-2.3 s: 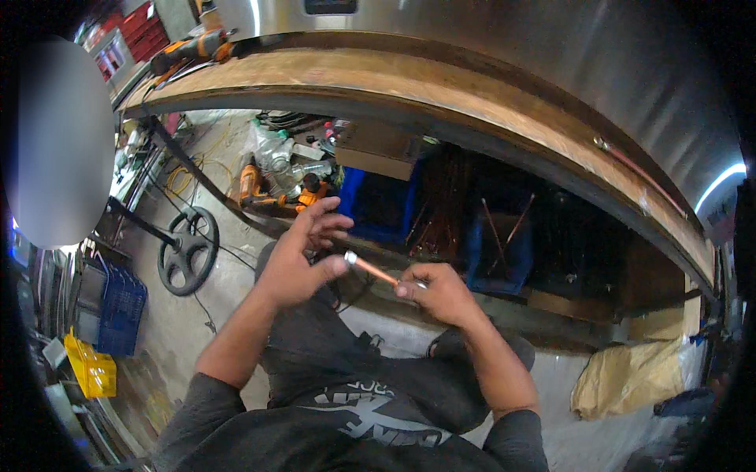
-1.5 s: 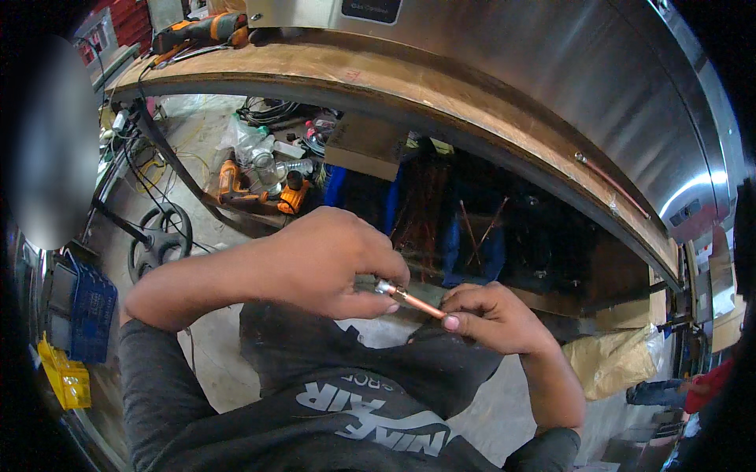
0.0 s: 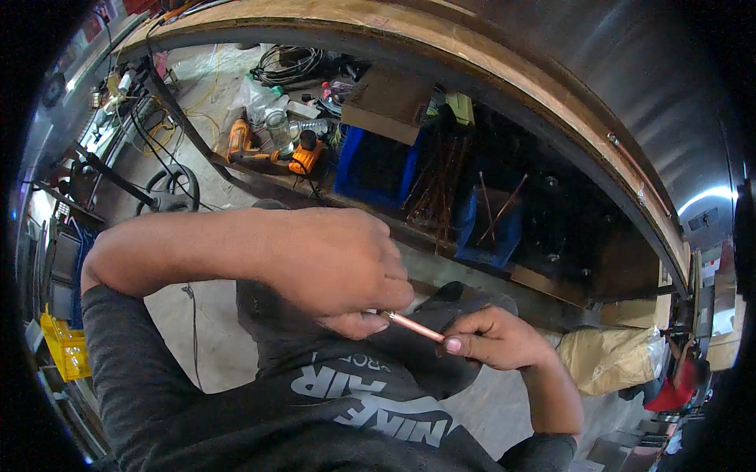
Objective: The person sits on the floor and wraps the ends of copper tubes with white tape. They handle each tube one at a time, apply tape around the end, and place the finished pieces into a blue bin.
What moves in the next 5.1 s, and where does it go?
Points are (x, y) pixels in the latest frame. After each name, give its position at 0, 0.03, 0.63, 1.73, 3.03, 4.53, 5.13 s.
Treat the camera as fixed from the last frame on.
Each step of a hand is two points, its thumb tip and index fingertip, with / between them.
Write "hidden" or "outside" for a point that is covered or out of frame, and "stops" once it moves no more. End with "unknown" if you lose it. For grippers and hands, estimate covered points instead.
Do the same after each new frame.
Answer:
copper tube with brass nuts: (419, 329) (419, 330) (447, 327) (481, 331) (532, 271) hidden (500, 189)
roll of white tape: hidden hidden hidden (518, 330) (540, 239) hidden hidden
left hand: (376, 325)/(370, 298) (376, 327)/(369, 300) (393, 330)/(384, 307) (415, 352)/(417, 315) (468, 292)/(454, 319) (464, 215)/(471, 207) (426, 236)/(433, 233)
right hand: (443, 345)/(443, 352) (442, 348)/(443, 352) (462, 356)/(463, 347) (493, 366)/(499, 348) (569, 246)/(560, 234) (541, 200)/(540, 194) (495, 187)/(495, 182)

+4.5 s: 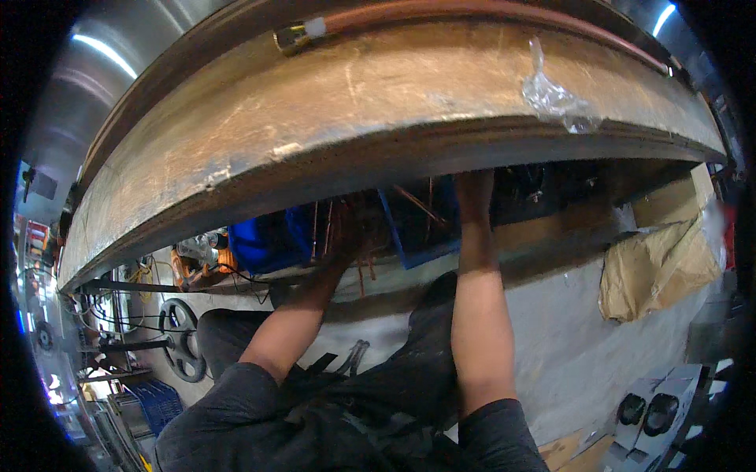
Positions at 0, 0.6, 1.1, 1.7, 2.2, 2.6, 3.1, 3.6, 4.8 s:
copper tube with brass nuts: hidden hidden (271, 237) (240, 346) (204, 372) (212, 399) (214, 383) (197, 363) (197, 343)
roll of white tape: hidden hidden hidden (241, 324) (202, 363) (209, 387) (228, 381) (234, 373) hidden
left hand: (384, 228)/(388, 212) (369, 264)/(378, 254) (275, 245)/(271, 216) (236, 358)/(238, 330) (201, 400)/(217, 383) (198, 400)/(215, 396) (188, 382)/(202, 370) (218, 401)/(213, 380) (193, 342)/(192, 322)
right hand: (460, 151)/(458, 140) (384, 184)/(384, 175) (377, 236)/(380, 228) (250, 342)/(238, 321) (212, 386)/(208, 358) (217, 405)/(211, 376) (225, 384)/(228, 363) (237, 386)/(240, 373) (238, 322)/(217, 302)

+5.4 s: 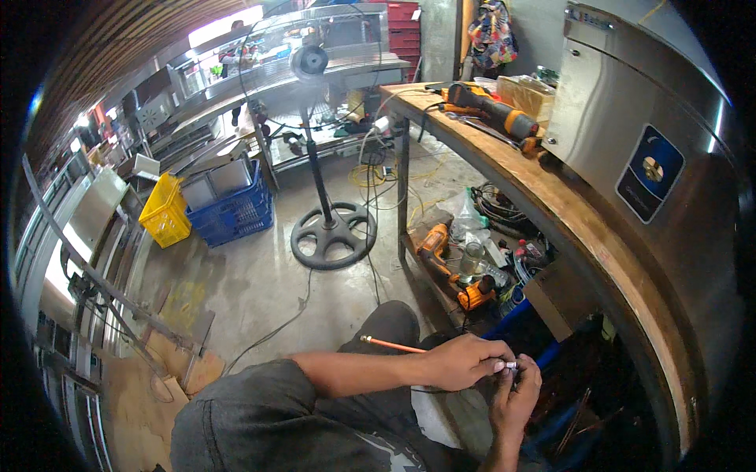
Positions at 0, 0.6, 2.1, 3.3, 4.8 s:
copper tube with brass nuts: (419, 352) (447, 354) (524, 382) (532, 384) (537, 390)
roll of white tape: (519, 368) (534, 385) (549, 389) (555, 386) (563, 391)
left hand: (504, 366)/(509, 361) (522, 387)/(523, 379) (534, 377)/(528, 377) (531, 389)/(541, 376) (544, 397)/(547, 389)
right hand: (507, 373)/(515, 363) (519, 389)/(531, 381) (526, 391)/(535, 385) (535, 395)/(543, 384) (536, 399)/(552, 385)

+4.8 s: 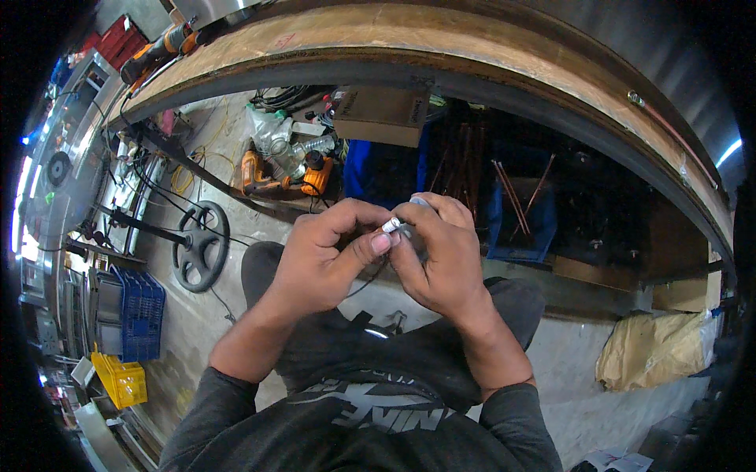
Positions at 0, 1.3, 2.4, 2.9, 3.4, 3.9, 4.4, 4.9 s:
copper tube with brass nuts: (376, 235) (338, 243) (374, 235) (385, 229) (382, 223) (376, 232) (383, 228) (366, 226)
roll of white tape: (418, 206) (417, 225) (415, 205) (413, 202) (417, 197) (422, 201) (417, 200) (412, 198)
left hand: (385, 238)/(388, 223) (382, 233)/(386, 222) (388, 234)/(386, 221) (383, 230)/(386, 215) (382, 229)/(386, 206) (390, 237)/(385, 214) (380, 231)/(381, 214) (383, 230)/(385, 206)

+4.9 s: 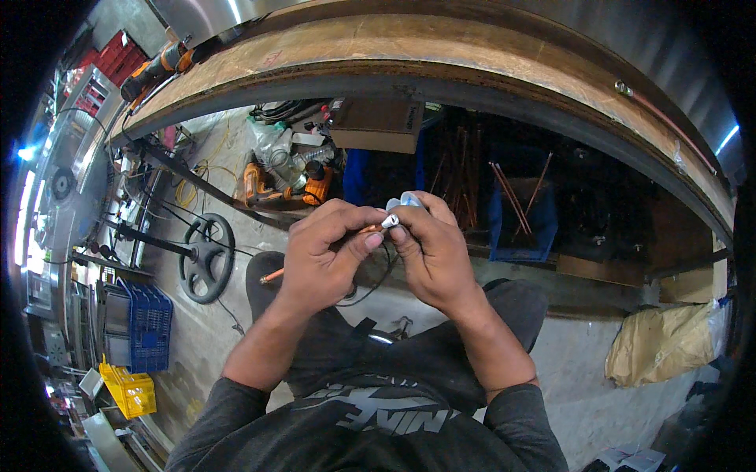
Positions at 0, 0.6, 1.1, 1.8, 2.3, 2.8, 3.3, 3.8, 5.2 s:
copper tube with brass nuts: (360, 234) (376, 242) (379, 232) (378, 235) (377, 229) (381, 225) (377, 226) (387, 234) (382, 220)
roll of white tape: (405, 204) (413, 204) (419, 195) (409, 205) (404, 202) (403, 202) (417, 198) (414, 199) (408, 201)
left hand: (377, 236)/(378, 213) (383, 245)/(378, 230) (374, 232)/(377, 234) (375, 239)/(378, 235) (382, 233)/(379, 221) (376, 224)/(380, 214) (382, 232)/(381, 211) (390, 243)/(389, 217) (381, 221)/(379, 213)

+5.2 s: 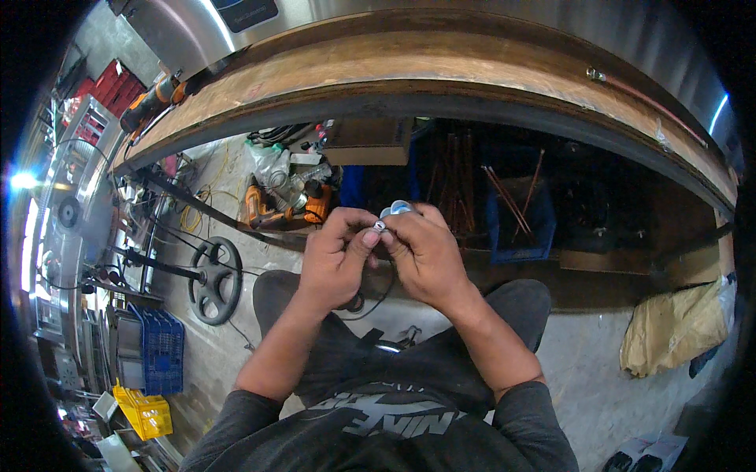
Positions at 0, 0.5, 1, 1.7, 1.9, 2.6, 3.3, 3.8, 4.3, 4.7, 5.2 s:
copper tube with brass nuts: (374, 231) (366, 238) (310, 280) (343, 305) (342, 288) (341, 239) (373, 210) (366, 211) (329, 204) (391, 233) (396, 243)
roll of white tape: (398, 211) (397, 213) (400, 214) hidden hidden hidden (387, 277) (379, 279) (409, 236) (411, 220) (412, 224)
left hand: (374, 233)/(372, 225) (376, 240)/(371, 229) (382, 234)/(374, 226) (447, 315)/(443, 299) (404, 250)/(404, 243) (268, 163)/(274, 166) (384, 279)/(396, 268) (368, 269)/(385, 257) (288, 178)/(304, 173) (394, 233)/(398, 226) (402, 249)/(402, 241)
right hand: (383, 238)/(382, 224) (384, 241)/(381, 227) (385, 237)/(384, 226) (420, 200)/(423, 198) (429, 209)/(430, 214) (356, 267)/(368, 291) (375, 227)/(364, 244) (367, 234)/(353, 246) (407, 227)/(392, 226) (407, 242)/(397, 228) (405, 245)/(406, 218)

